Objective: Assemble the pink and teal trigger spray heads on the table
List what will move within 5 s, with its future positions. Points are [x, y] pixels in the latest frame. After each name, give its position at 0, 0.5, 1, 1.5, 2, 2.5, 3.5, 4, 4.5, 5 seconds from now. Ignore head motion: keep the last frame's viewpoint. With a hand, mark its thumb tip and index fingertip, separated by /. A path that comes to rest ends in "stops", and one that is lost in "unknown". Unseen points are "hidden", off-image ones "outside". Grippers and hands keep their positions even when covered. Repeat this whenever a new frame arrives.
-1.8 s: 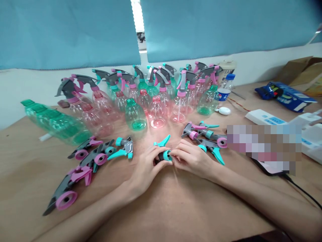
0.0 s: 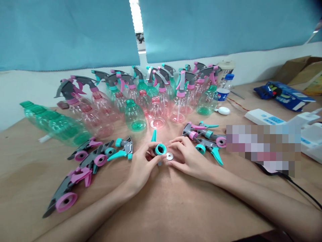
teal and grey trigger spray head: [157, 148] [158, 148] [158, 148] [166, 154] [170, 158] [167, 156] stops
left hand: [166, 155]/[162, 148] [165, 155]/[162, 148] [165, 154]/[162, 147] [170, 166]/[171, 154] [173, 168]/[174, 157] [170, 166]/[173, 155] [175, 169]/[175, 159] [174, 169]/[175, 156] stops
right hand: [169, 161]/[168, 151] [172, 159]/[171, 158] [175, 151]/[171, 153] [172, 155]/[176, 159] [172, 157]/[177, 154] [178, 161]/[175, 157] [178, 164]/[172, 158] [176, 164]/[172, 156] [174, 160]/[172, 156] [173, 162]/[174, 159]

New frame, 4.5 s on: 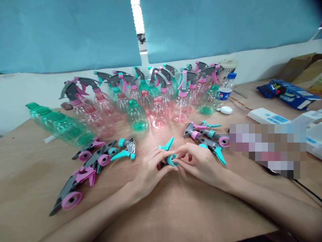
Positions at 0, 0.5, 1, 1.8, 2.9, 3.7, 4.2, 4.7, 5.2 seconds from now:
teal and grey trigger spray head: [169, 157] [168, 157] [164, 150] [208, 125] [208, 130] [184, 141] [189, 140] [194, 139] [194, 139]
teal and grey trigger spray head: [127, 149] [127, 149] [127, 149] [127, 149] [127, 149] [127, 149] [128, 151] [154, 164] [156, 158]
left hand: [176, 167]/[176, 155] [176, 167]/[176, 155] [168, 158]/[168, 148] [201, 138]/[213, 132] [125, 174]/[133, 170] [138, 183]/[148, 180] [128, 164]/[130, 158] [151, 182]/[157, 174] [160, 157]/[163, 149]
right hand: [177, 159]/[175, 155] [176, 161]/[177, 158] [180, 157]/[179, 156] [221, 113]/[225, 110] [202, 138]/[207, 126] [174, 161]/[178, 140] [175, 157]/[183, 134] [161, 164]/[160, 144] [158, 165]/[159, 140]

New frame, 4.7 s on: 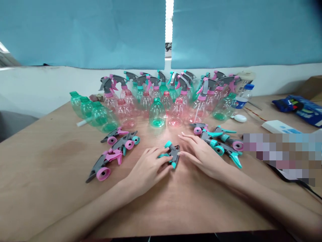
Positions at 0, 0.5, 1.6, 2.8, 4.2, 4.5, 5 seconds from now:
teal and grey trigger spray head: [172, 154] [174, 149] [174, 143] [175, 142] [180, 147] [181, 147] [171, 140]
small white gasket ring: hidden hidden [176, 142] [178, 143] hidden hidden [182, 147]
left hand: [171, 167]/[175, 162] [180, 147]/[182, 141] [173, 142]/[175, 138] [177, 146]/[178, 138] [181, 152]/[183, 146] [181, 153]/[183, 147] [173, 145]/[174, 137]
right hand: [180, 153]/[178, 138] [176, 154]/[178, 133] [188, 146]/[188, 135] [180, 154]/[176, 142] [185, 149]/[180, 149] [187, 147]/[184, 151] [185, 147]/[184, 150]

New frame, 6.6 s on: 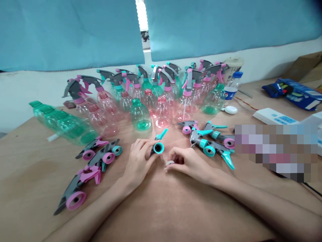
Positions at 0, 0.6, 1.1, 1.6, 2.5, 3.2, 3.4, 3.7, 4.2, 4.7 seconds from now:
teal and grey trigger spray head: [158, 147] [166, 155] [167, 156] [166, 154] [166, 153] [165, 152] [166, 152] [166, 153] [165, 153] [162, 149]
small white gasket ring: [170, 163] [170, 157] [167, 160] [167, 157] [167, 157] hidden hidden hidden hidden [163, 152]
left hand: [158, 152]/[160, 145] [167, 162]/[170, 154] [167, 163]/[169, 153] [166, 161]/[167, 152] [165, 158]/[168, 150] [165, 158]/[167, 149] [165, 159]/[168, 149] [166, 158]/[168, 150] [167, 160]/[168, 151] [165, 156]/[164, 148]
right hand: [167, 169]/[170, 165] [170, 156]/[169, 158] [166, 159]/[165, 163] [173, 155]/[163, 153] [173, 160]/[170, 158] [170, 158]/[168, 155] [170, 159]/[171, 159] [169, 159]/[169, 157] [171, 159]/[168, 160] [169, 162]/[170, 159]

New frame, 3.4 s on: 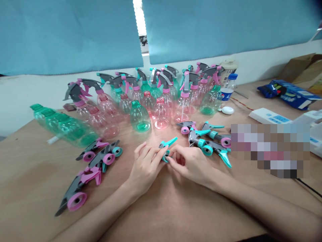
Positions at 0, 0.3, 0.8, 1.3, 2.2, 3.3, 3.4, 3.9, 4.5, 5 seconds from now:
teal and grey trigger spray head: [165, 153] [166, 153] [164, 153] [162, 149] [162, 148] [204, 132] [205, 132] [206, 131] [209, 132] [209, 132]
pink and grey trigger spray head: [76, 190] [76, 190] [76, 190] [76, 190] [76, 190] [76, 190] [76, 190] [76, 190] [76, 190] [72, 205]
left hand: [165, 158]/[167, 149] [165, 158]/[167, 150] [166, 159]/[167, 151] [164, 156]/[164, 148] [162, 155]/[165, 145] [215, 149]/[211, 134] [217, 153]/[212, 133] [217, 152]/[210, 132] [146, 168]/[155, 162] [58, 219]/[80, 202]
right hand: [170, 159]/[170, 159] [168, 159]/[169, 157] [170, 159]/[168, 159] [168, 161]/[170, 159] [169, 156]/[170, 154] [170, 190]/[175, 181] [168, 193]/[173, 182] [166, 205]/[173, 189] [162, 189]/[169, 185] [153, 181]/[154, 179]

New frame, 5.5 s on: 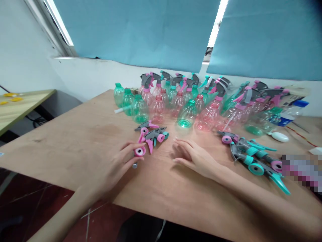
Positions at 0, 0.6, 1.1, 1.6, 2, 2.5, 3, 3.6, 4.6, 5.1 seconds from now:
pink and grey trigger spray head: [139, 153] [133, 151] [145, 151] [156, 138] [195, 143] [211, 143] [212, 143] [213, 146] [216, 148] [215, 148]
pink and grey trigger spray head: [153, 138] [149, 141] [160, 159] [162, 144] [156, 139] stops
left hand: [139, 154]/[143, 147] [138, 157]/[131, 143] [148, 159]/[142, 143] [161, 145]/[154, 128] [196, 149]/[200, 139] [214, 150]/[221, 143] [212, 149]/[219, 140] [215, 153]/[221, 144] [216, 153]/[224, 147] [215, 154]/[223, 147]
right hand: [177, 160]/[175, 141] [155, 144]/[154, 141] [164, 166]/[169, 162] [160, 148]/[166, 144] [208, 141]/[207, 138] [220, 150]/[216, 147] [221, 153]/[214, 145] [222, 154]/[215, 149] [219, 158]/[217, 146] [218, 160]/[217, 153]

